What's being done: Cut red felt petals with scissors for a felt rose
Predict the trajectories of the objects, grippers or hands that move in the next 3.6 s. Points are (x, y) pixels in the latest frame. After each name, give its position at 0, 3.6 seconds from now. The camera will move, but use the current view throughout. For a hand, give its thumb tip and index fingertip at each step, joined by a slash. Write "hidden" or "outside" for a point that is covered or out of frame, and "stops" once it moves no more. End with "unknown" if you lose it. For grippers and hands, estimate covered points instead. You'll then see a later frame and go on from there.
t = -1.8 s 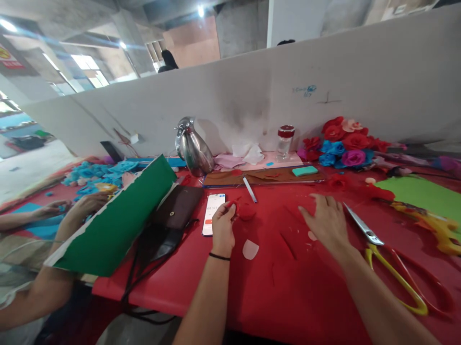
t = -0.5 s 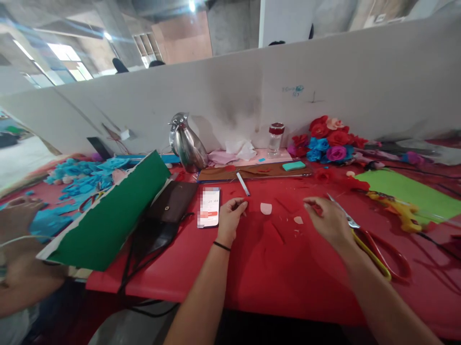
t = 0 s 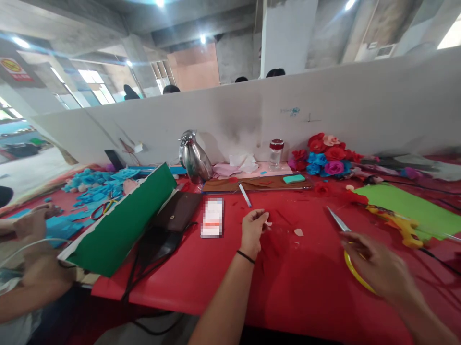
large scissors with yellow and red handles: (353, 244) (311, 342)
small red felt petal: (265, 219) (260, 274)
left hand: (269, 213)/(266, 215) (267, 276)/(257, 284)
right hand: (343, 244)/(341, 239) outside/(281, 317)

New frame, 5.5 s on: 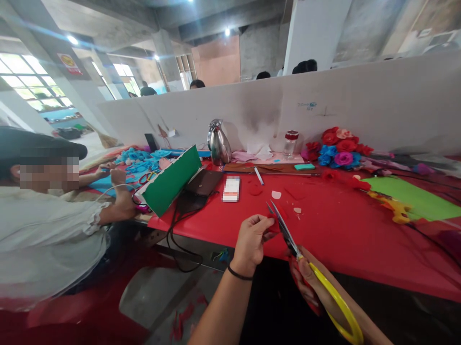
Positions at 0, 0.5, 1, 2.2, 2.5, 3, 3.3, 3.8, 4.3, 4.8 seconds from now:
small red felt petal: (273, 223) (271, 224) (266, 219) (271, 217) (277, 217) (277, 217) (278, 216) (275, 216) (279, 215) (273, 214)
left hand: (278, 218)/(266, 226) (278, 221)/(267, 225) (271, 224)/(266, 223) (274, 218)/(275, 221) (285, 217)/(278, 218) (288, 213)/(281, 217) (286, 215)/(280, 218) (283, 218)/(280, 219) (288, 214)/(280, 218) (282, 213)/(274, 217)
right hand: (294, 257)/(288, 259) (296, 261)/(293, 271) (293, 266)/(285, 263) (294, 263)/(287, 259) (299, 256)/(288, 260) (297, 258)/(290, 264) (299, 259)/(286, 259) (299, 261)/(287, 260) unknown

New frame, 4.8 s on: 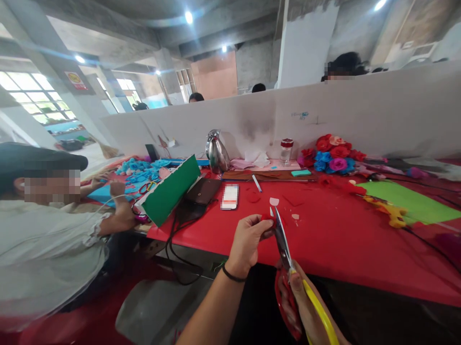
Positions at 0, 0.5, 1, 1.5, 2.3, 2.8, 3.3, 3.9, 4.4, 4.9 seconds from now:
large scissors with yellow and red handles: (295, 274) (294, 281) (294, 283) (294, 284) (291, 283) (270, 289) (267, 266) (282, 253) (298, 276) (297, 278)
small red felt petal: (269, 222) (262, 223) (262, 226) (261, 227) (257, 230) (238, 236) (247, 241) (257, 249) (245, 248) (243, 255)
left hand: (278, 221)/(271, 225) (271, 227)/(264, 229) (271, 232)/(262, 233) (268, 231)/(259, 234) (261, 222)/(255, 235) (240, 228)/(238, 238) unknown
right hand: (291, 270)/(279, 274) (288, 280)/(275, 276) unknown

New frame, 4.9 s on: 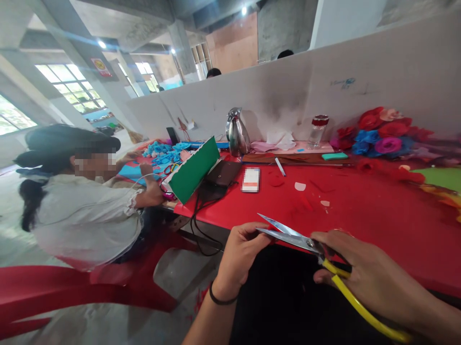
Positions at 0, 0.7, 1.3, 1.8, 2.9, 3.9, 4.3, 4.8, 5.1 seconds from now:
large scissors with yellow and red handles: (328, 263) (322, 259) (360, 235) (383, 220) stops
small red felt petal: (269, 235) (264, 233) (270, 224) hidden (289, 189) (291, 175) stops
pale pink petal template: (300, 186) (300, 186) (300, 186) (300, 186) (300, 186) (302, 174) stops
red felt scrap: (305, 204) (305, 204) (305, 204) (305, 204) (305, 204) (305, 204) (305, 204) (305, 204) (295, 202)
left hand: (275, 235)/(277, 234) (268, 233)/(268, 238) (269, 222)/(262, 221) (234, 214)/(237, 217) (286, 187)/(287, 188) (269, 180)/(274, 181) (269, 180)/(276, 179) (265, 181)/(273, 178) (290, 199)/(289, 186)
right hand: (311, 272)/(309, 245) (310, 263)/(302, 255) unknown

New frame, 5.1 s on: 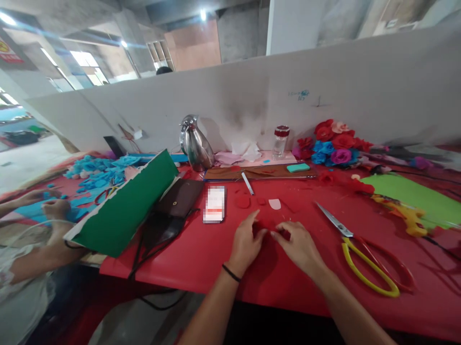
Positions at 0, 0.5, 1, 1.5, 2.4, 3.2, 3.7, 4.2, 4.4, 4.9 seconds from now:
red felt scrap: (267, 230) (269, 232) (268, 213) (271, 211) (268, 213) (269, 217) (271, 218) (268, 222) (266, 240) (266, 245)
left hand: (262, 232)/(259, 213) (264, 237)/(271, 229) (268, 210)/(266, 211) (269, 218)/(272, 213) (265, 215)/(263, 203) (273, 223)/(272, 218) unknown
right hand: (277, 229)/(276, 233) (294, 204)/(294, 205) (274, 213)/(273, 215) (274, 211)/(274, 212) (273, 211)/(271, 211) (271, 219)/(276, 222) (270, 217)/(273, 220) (271, 224)/(273, 226) (270, 241)/(272, 241) (271, 245)/(274, 242)

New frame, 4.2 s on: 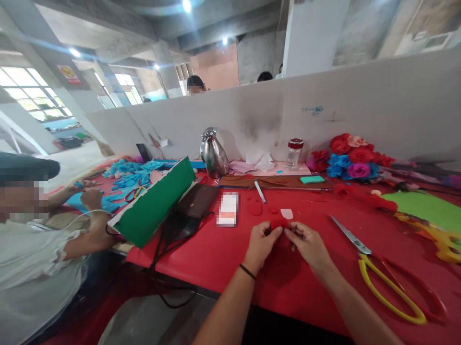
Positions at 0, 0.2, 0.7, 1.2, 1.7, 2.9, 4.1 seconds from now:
red felt scrap: (279, 228) (277, 246) (278, 251) (282, 253) (283, 258) (278, 261) (284, 277)
left hand: (285, 226)/(282, 231) (282, 240)/(276, 250) (281, 250)/(276, 252) (278, 255)/(280, 248) (274, 259)/(282, 258) (265, 257)/(273, 259) (284, 275)/(277, 275)
right hand: (282, 229)/(285, 232) (281, 245)/(283, 246) (282, 248)/(285, 247) (287, 250)/(287, 246) (292, 254)/(291, 253) (289, 256)/(286, 250) (287, 271)/(289, 265)

